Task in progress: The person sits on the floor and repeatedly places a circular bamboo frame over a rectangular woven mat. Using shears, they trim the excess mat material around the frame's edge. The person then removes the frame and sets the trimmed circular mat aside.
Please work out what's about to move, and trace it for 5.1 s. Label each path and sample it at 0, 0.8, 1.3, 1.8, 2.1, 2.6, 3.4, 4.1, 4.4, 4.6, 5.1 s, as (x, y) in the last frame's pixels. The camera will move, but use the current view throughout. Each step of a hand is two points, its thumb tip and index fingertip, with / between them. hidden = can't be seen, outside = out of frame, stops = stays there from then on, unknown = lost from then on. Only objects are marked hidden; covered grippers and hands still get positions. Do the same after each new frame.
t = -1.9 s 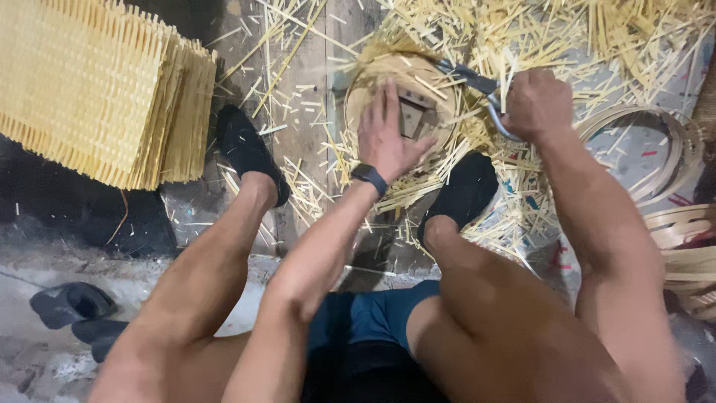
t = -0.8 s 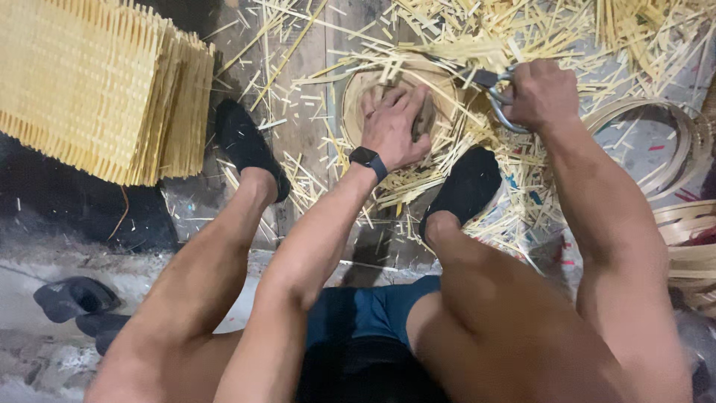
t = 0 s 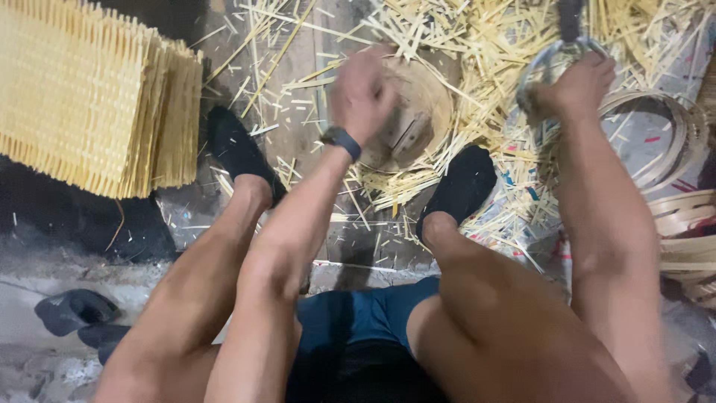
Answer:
round wooden mold with handle: (403, 121) (402, 111) (407, 115) (400, 93) (392, 95) (420, 79) (494, 105) (390, 82) (379, 74) stops
round rimmed woven mat: (401, 110) (406, 102) (408, 111) (400, 91) (390, 85) (400, 65) outside hidden hidden hidden hidden
woven bamboo mat: (65, 95) (65, 95) (65, 95) (65, 95) (65, 95) (65, 95) (65, 95) (65, 95) (68, 98) (66, 105) (113, 73)
left hand: (388, 83)/(385, 62) (361, 64)/(352, 58) (355, 105)/(347, 103) (373, 135)/(377, 134) (353, 119)/(351, 117) (375, 80)/(374, 52) (285, 23)/(288, 12) (217, 53)/(168, 28) (145, 89)/(97, 74) (94, 84)/(92, 84) (191, 108)/(145, 82)
right hand: (534, 83)/(601, 56) (449, 122)/(460, 118) (458, 113)/(460, 112) (441, 124)/(442, 132) (440, 118)/(459, 94) (402, 108)/(418, 89) (519, 131)/(504, 115) (432, 106)/(429, 110) (455, 99)/(444, 107) (460, 95)/(448, 102) (461, 96)/(450, 102)

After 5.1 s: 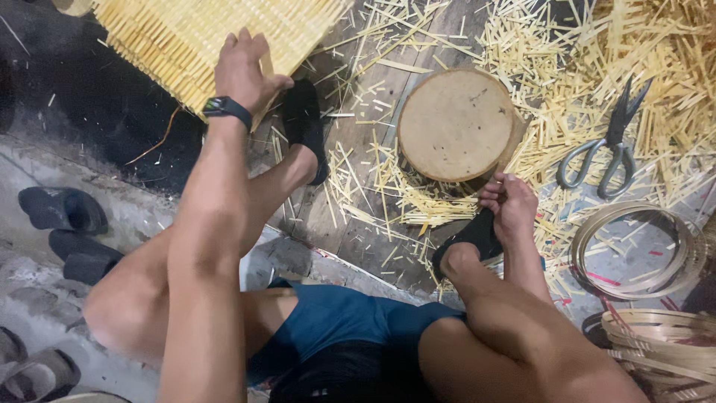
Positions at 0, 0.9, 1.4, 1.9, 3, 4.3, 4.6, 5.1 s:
woven bamboo mat: (252, 28) (475, 125) (470, 130) (460, 144) stops
thin bamboo hoop: hidden hidden hidden (631, 267) (555, 218) (473, 137) (457, 141) (457, 146)
left hand: (289, 87)/(262, 48) (404, 117)/(381, 89) (397, 127)/(394, 120) (362, 93)/(340, 74) (482, 113)/(484, 86) (414, 100)/(413, 103) (403, 121)/(400, 110) (404, 127)/(400, 116)
right hand: (511, 175)/(497, 177) (503, 159)/(509, 155) (518, 169)/(529, 166) (573, 280)/(579, 279) (687, 337)/(687, 326) (546, 155)/(552, 148) (521, 151)/(529, 143) (522, 151)/(528, 148)

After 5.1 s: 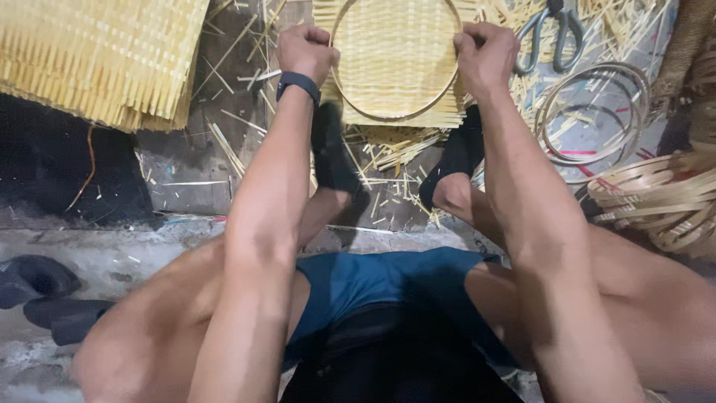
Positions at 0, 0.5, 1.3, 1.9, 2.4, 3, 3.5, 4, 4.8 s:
round wooden mold with handle: hidden hidden hidden hidden hidden hidden hidden (394, 63) (408, 75)
woven bamboo mat: (394, 56) (394, 56) (414, 30) (401, 46) (397, 53) (404, 54) (394, 65) (393, 20) (401, 70)
thin bamboo hoop: (396, 54) (399, 54) (403, 39) (400, 47) (395, 57) (402, 55) (394, 66) (394, 28) hidden
left hand: (335, 52)/(327, 40) (338, 52)/(332, 43) outside outside outside/(374, 4) outside (349, 24)/(347, 35) (336, 12)/(342, 2) (323, 41)/(316, 31)
right hand: (462, 35)/(467, 29) (464, 35)/(468, 32) (362, 118)/(366, 73) outside outside/(427, 16) outside outside (424, 52)/(448, 29) (452, 117)/(429, 51)

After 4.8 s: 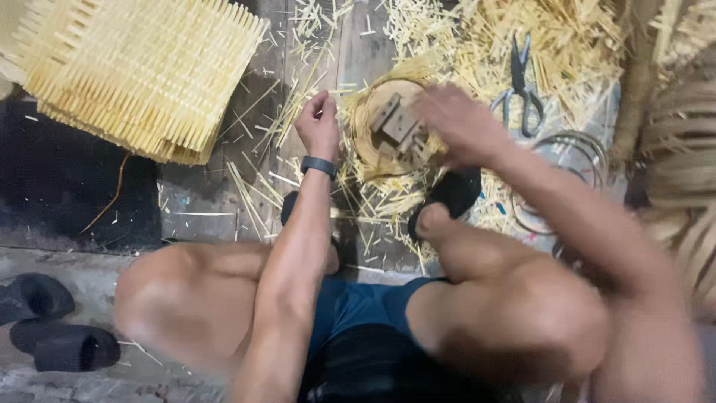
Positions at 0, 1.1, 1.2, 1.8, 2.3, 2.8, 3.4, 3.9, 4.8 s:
large metal shears: (518, 92) (506, 102) (508, 107) (491, 114) (470, 153) (466, 124) (466, 114) (470, 111) (472, 116)
round wooden mold with handle: (397, 125) (430, 99) (431, 102) (421, 99) (415, 95) (421, 92) (433, 93) (443, 101) (436, 94)
woven bamboo mat: (392, 121) (430, 95) (430, 98) (418, 92) (413, 92) (420, 90) (426, 89) stops
left hand: (329, 101)/(324, 94) (439, 127)/(403, 86) (438, 129)/(410, 76) (409, 134)/(409, 93) (429, 115)/(409, 88) (434, 117)/(413, 86) (429, 128)/(426, 91) (419, 142)/(436, 108) (429, 135)/(408, 74)
right hand: (435, 159)/(414, 107) (493, 132)/(526, 116) (497, 140)/(520, 130) (463, 117)/(461, 127) (462, 161)/(481, 162) (465, 132)/(483, 124) (473, 126)/(488, 124) (478, 123)/(496, 123) (471, 128)/(495, 119)

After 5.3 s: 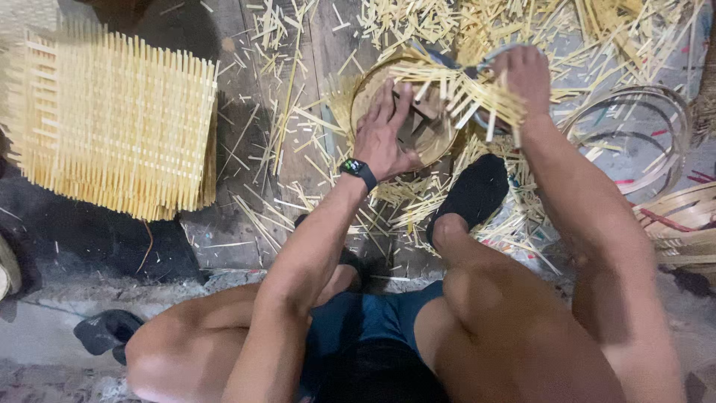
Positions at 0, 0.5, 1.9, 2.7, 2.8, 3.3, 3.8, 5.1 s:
large metal shears: (475, 74) (485, 82) (456, 86) (553, 67) stops
round wooden mold with handle: (412, 116) (405, 111) (404, 121) (402, 139) (412, 138) (411, 136) (412, 133) (422, 98)
woven bamboo mat: (401, 107) (403, 106) (402, 117) (409, 126) (415, 129) (415, 128) (412, 129) (409, 80)
thin bamboo hoop: hidden hidden hidden (409, 130) (415, 133) (414, 131) (412, 131) (411, 80)
left hand: (411, 158)/(407, 83) (440, 128)/(410, 86) (428, 154)/(411, 95) (397, 81)/(392, 75) (410, 82)/(408, 76) (365, 90)/(362, 95) (363, 115)/(357, 109) (376, 98)/(377, 79)
right hand: (497, 87)/(512, 63) (497, 87)/(507, 77) (495, 93)/(506, 79) (487, 111)/(500, 97) (455, 117)/(463, 108) (461, 127)/(473, 120) (460, 126)/(460, 132) (403, 133)/(449, 90)

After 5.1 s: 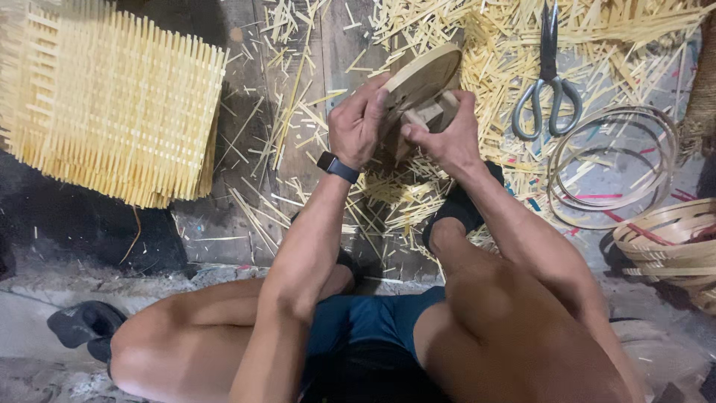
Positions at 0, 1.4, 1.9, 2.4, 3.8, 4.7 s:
round wooden mold with handle: (425, 98) (391, 90) (390, 88) hidden hidden hidden
woven bamboo mat: (110, 101) (110, 101) (103, 89) (373, 88) (391, 100) (391, 100)
thin bamboo hoop: hidden hidden hidden hidden (620, 167) (412, 185)
left hand: (383, 93)/(384, 75) (275, 86)/(245, 54) (176, 83)/(161, 68) (384, 162)/(401, 146) (260, 103)/(236, 88) (342, 122)/(343, 149)
right hand: (405, 132)/(451, 93) (423, 122)/(413, 126) (452, 111)/(437, 123) (466, 94)/(451, 91) (556, 196)/(560, 197) (479, 81)/(494, 123)

